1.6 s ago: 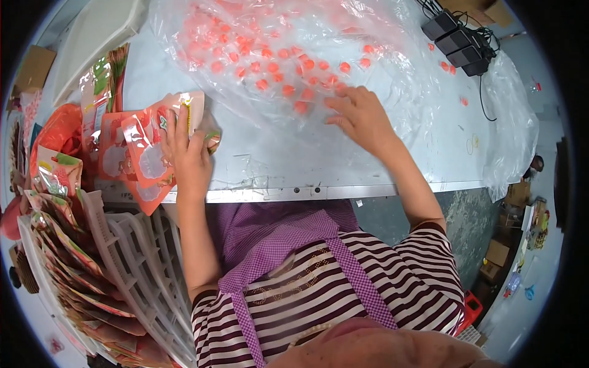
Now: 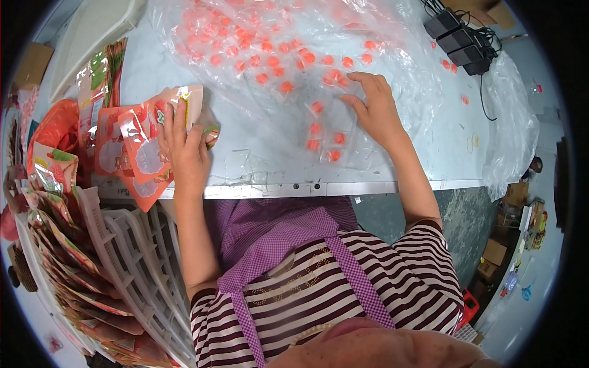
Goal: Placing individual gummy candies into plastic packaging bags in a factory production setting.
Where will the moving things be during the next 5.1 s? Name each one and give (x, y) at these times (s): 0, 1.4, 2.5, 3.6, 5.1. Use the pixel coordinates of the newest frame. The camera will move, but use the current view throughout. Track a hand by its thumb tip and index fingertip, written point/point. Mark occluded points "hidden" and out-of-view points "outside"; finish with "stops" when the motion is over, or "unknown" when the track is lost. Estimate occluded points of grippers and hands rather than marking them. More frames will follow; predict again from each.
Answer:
handful of wrapped red gummies: (325, 136) (325, 136) (325, 136) (325, 136) (311, 130)
right hand: (346, 99)/(348, 80) (339, 105)/(332, 89) (316, 74)/(310, 63) (307, 110)/(290, 98) (293, 143)/(287, 107)

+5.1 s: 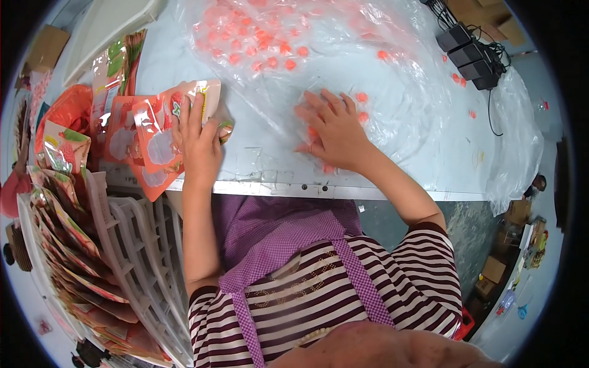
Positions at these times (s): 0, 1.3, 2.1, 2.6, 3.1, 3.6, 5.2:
orange lychee candy pouch: (175, 127) (260, 137) (258, 139) (251, 162) (245, 195) (240, 212) (293, 139)
handful of wrapped red gummies: (322, 133) (312, 89) (302, 109) hidden hidden hidden hidden
handful of wrapped red gummies: (361, 109) (361, 109) (361, 109) (361, 109) (361, 109) (361, 109) (378, 129)
left hand: (215, 128)/(215, 124) (276, 132)/(276, 113) (283, 128)/(282, 115) (257, 127)/(255, 124) (237, 159)/(236, 154) (230, 188)/(234, 174) (301, 144)/(303, 138)
right hand: (303, 146)/(299, 110) (315, 67)/(308, 62) (303, 99)/(294, 100) (265, 182)/(262, 134) (269, 188)/(264, 182) (263, 232)/(255, 209) (369, 112)/(362, 123)

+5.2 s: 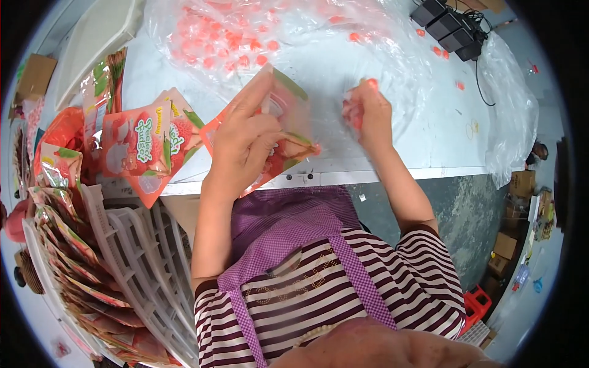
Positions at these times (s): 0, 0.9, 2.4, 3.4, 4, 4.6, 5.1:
orange lychee candy pouch: (267, 129) (254, 148) (246, 182) (209, 183) (212, 201) (210, 218) (213, 253)
left hand: (276, 133)/(277, 127) (263, 129)/(258, 128) (247, 185)/(242, 174) (202, 222)/(186, 196) (187, 213)/(181, 209) (209, 225)/(188, 212) (231, 262)/(216, 254)
right hand: (347, 94)/(342, 106) (290, 160)/(263, 126) (287, 198)/(274, 169) (247, 161)/(251, 155) (248, 165)/(254, 155) (242, 175)/(251, 164) (256, 214)/(244, 210)

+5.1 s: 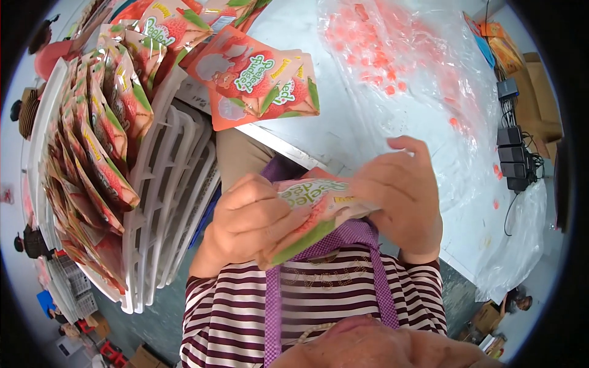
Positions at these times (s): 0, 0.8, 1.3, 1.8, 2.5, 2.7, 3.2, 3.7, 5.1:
orange lychee candy pouch: (313, 207) (311, 223) (303, 221) (64, 224) (82, 266) (76, 257) hidden hidden hidden
orange lychee candy pouch: (244, 72) (244, 72) (244, 72) (244, 72) (244, 72) (244, 72) (248, 80) (263, 90) (278, 85)
small stack of empty orange pouches: (274, 97) (274, 97) (274, 97) (274, 97) (274, 97) (274, 97) (286, 106) (284, 119) (255, 121)
left hand: (294, 227)/(301, 210) (294, 241)/(306, 218) (275, 230)/(280, 206) (74, 292)/(73, 258) (98, 276)/(78, 276) (124, 275)/(84, 265) (278, 116)/(268, 95) (312, 133)/(301, 118) (311, 134)/(300, 133)
right hand: (355, 198)/(359, 188) (343, 214)/(337, 210) (354, 204)/(341, 200) (334, 147)/(324, 131) (319, 139)/(306, 119) (305, 128)/(294, 106) (306, 132)/(306, 120) (330, 94)/(328, 90) (310, 119)/(326, 120)

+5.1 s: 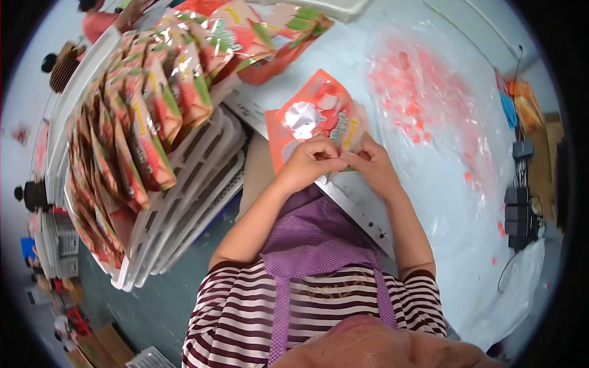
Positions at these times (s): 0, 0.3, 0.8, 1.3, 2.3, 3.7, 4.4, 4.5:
orange lychee candy pouch: (322, 115) (324, 117) (319, 141) (332, 139) (331, 141) stops
small stack of empty orange pouches: (294, 143) (294, 143) (294, 143) (328, 124) stops
left hand: (342, 166)/(332, 164) (326, 153)/(322, 154) (326, 184)/(340, 169) (348, 165)/(345, 158) (334, 162)/(328, 159) (328, 154)/(323, 151) stops
right hand: (344, 153)/(357, 157) (347, 153)/(350, 145) (354, 152)/(348, 134) (383, 140)/(380, 126) (451, 132)/(456, 125) (413, 209)/(427, 189) (434, 195)/(443, 182) (433, 192)/(441, 180)

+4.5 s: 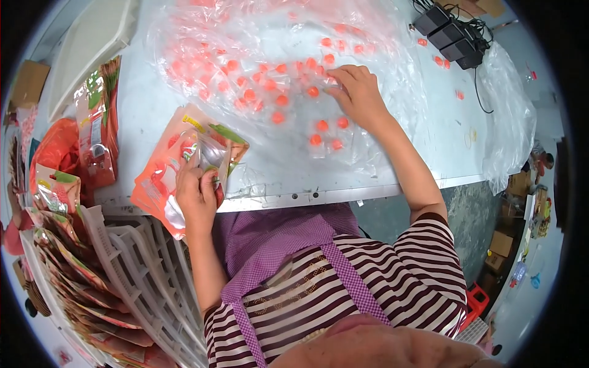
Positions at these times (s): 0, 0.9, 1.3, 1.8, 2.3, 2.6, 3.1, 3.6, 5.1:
right hand: (334, 94)/(331, 76) (330, 92)/(324, 76) (326, 94)/(325, 75) (309, 87)/(306, 64) (316, 93)/(310, 74) (319, 98)/(312, 83) (297, 97)/(285, 85) (315, 107)/(304, 93) (306, 110)/(296, 95)

